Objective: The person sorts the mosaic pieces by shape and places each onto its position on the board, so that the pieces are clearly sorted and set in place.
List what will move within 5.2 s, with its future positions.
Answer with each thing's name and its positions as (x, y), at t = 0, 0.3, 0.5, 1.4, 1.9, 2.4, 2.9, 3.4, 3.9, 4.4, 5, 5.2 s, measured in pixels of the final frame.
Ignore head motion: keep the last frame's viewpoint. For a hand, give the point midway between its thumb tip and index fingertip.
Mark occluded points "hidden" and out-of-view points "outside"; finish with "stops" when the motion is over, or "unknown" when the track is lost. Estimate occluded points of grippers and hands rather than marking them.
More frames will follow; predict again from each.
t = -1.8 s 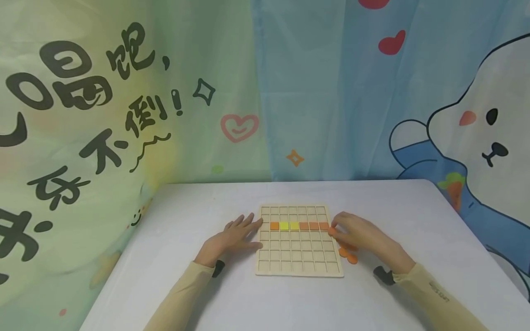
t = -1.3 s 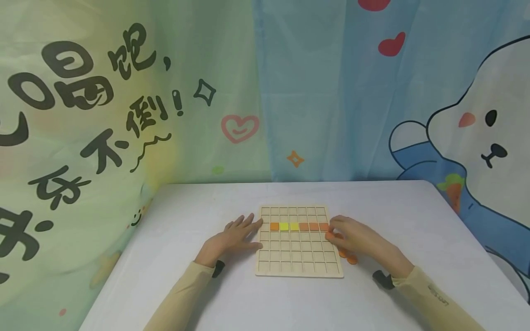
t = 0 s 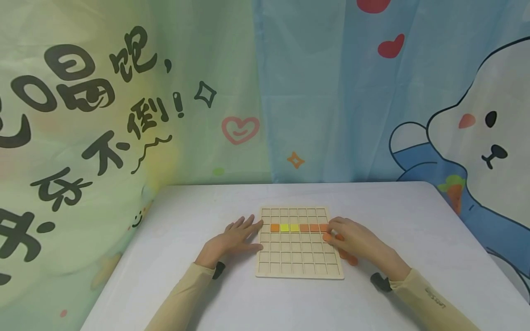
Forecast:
orange round mosaic piece: (339, 239) (339, 239) (339, 239) (339, 239) (339, 237) (340, 235) (340, 234) (339, 233) (334, 234) (327, 233) (318, 235) (317, 235)
right hand: (331, 234) (331, 235) (331, 235) (343, 238) (341, 235) (344, 234) (344, 233) (343, 231) (338, 232) (330, 232) (321, 235) (321, 235)

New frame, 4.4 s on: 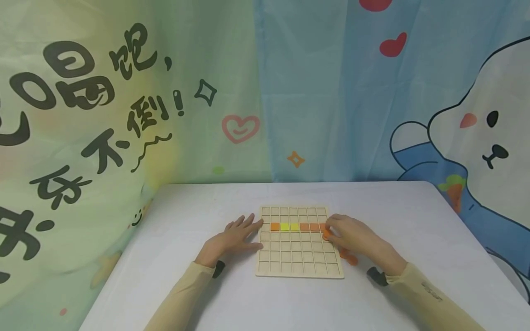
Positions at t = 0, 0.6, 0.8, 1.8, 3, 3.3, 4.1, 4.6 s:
orange round mosaic piece: (327, 233) (318, 235) stops
right hand: (330, 232) (321, 235) (321, 234) (322, 236) (334, 233) (340, 233) (343, 245) (345, 238)

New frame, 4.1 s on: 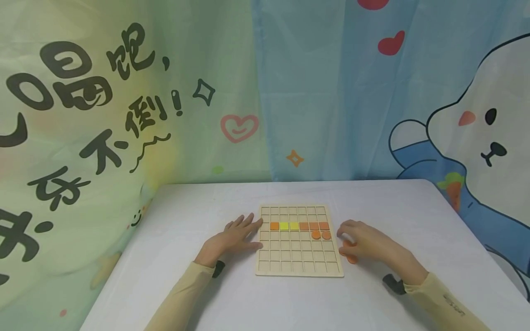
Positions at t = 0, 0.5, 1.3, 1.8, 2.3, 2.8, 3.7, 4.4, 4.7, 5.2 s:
orange round mosaic piece: (343, 246) (343, 243) (343, 242) (343, 241) (342, 239) (341, 236) (334, 234) (326, 234) (322, 234) (319, 235)
right hand: (342, 243) (344, 237) (346, 241) (347, 241) (346, 238) (343, 234) (336, 232) (329, 233) (326, 236) (325, 237)

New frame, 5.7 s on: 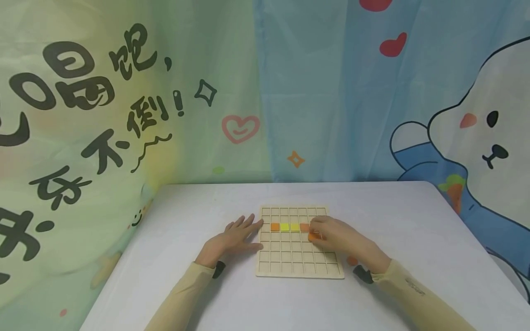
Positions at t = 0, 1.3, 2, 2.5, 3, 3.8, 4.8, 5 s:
right hand: (317, 237) (310, 234) (314, 235) (319, 236) (332, 241) (354, 238) stops

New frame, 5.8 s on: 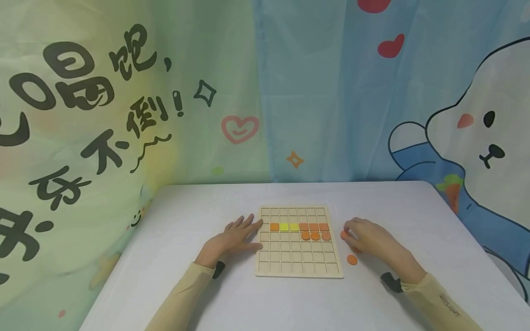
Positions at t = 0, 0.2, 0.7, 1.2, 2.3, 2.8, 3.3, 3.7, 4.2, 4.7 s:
pale orange round mosaic piece: (344, 235) (341, 234) (330, 233) (317, 232) (305, 235) (299, 236) stops
right hand: (347, 235) (344, 234) (332, 232) (322, 235) (309, 233) (304, 234) (301, 234) (302, 234) (305, 234) (308, 235)

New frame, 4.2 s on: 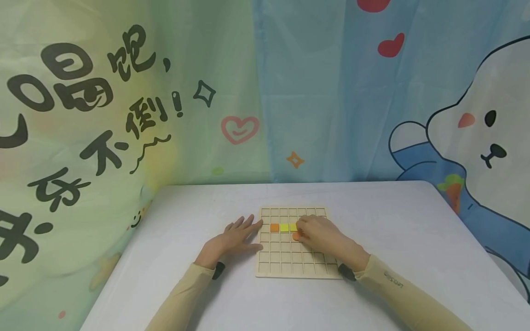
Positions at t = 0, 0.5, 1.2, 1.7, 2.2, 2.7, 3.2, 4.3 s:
right hand: (305, 235) (308, 236) (316, 234) (323, 235) (337, 240) (346, 251) (355, 257) (355, 254)

